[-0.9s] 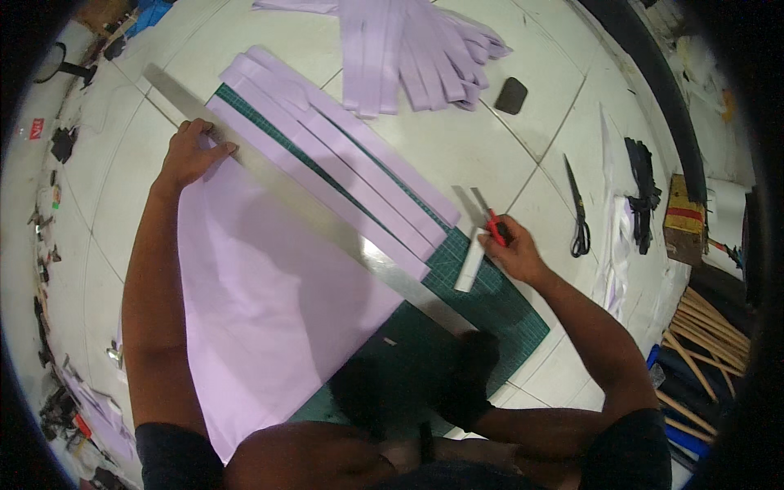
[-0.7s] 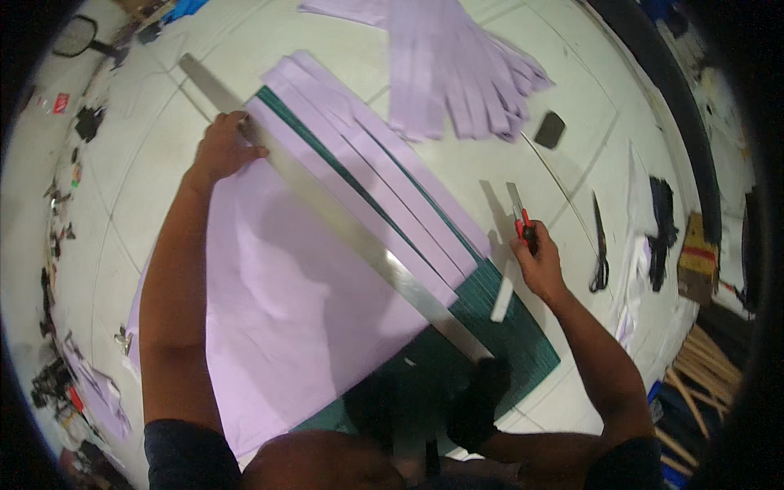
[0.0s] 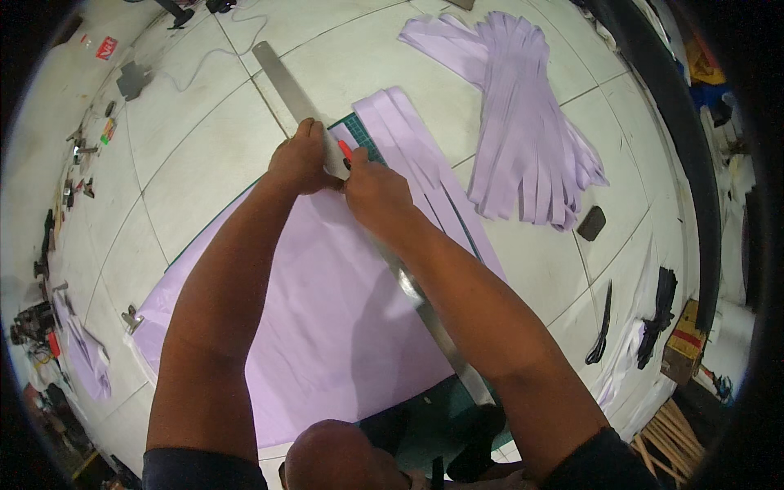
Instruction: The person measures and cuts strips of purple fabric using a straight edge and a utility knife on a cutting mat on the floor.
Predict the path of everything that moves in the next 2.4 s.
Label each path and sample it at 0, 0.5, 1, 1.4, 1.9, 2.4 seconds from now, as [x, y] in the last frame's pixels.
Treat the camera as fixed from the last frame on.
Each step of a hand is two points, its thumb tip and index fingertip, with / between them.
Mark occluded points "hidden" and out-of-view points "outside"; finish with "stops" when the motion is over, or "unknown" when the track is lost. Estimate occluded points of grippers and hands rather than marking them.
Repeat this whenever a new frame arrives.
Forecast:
red utility knife: [347, 153] [334, 146] [338, 149] [370, 193] [472, 362] [498, 387]
left hand: [338, 189]/[314, 123] [330, 184]/[323, 115] [332, 182]/[330, 119] [339, 191]/[337, 127] [332, 186]/[330, 126] [333, 185]/[327, 119]
right hand: [356, 179]/[362, 168] [342, 176]/[352, 163] [342, 174]/[352, 165] [384, 218]/[386, 208] [474, 382]/[482, 374] [501, 404]/[508, 394]

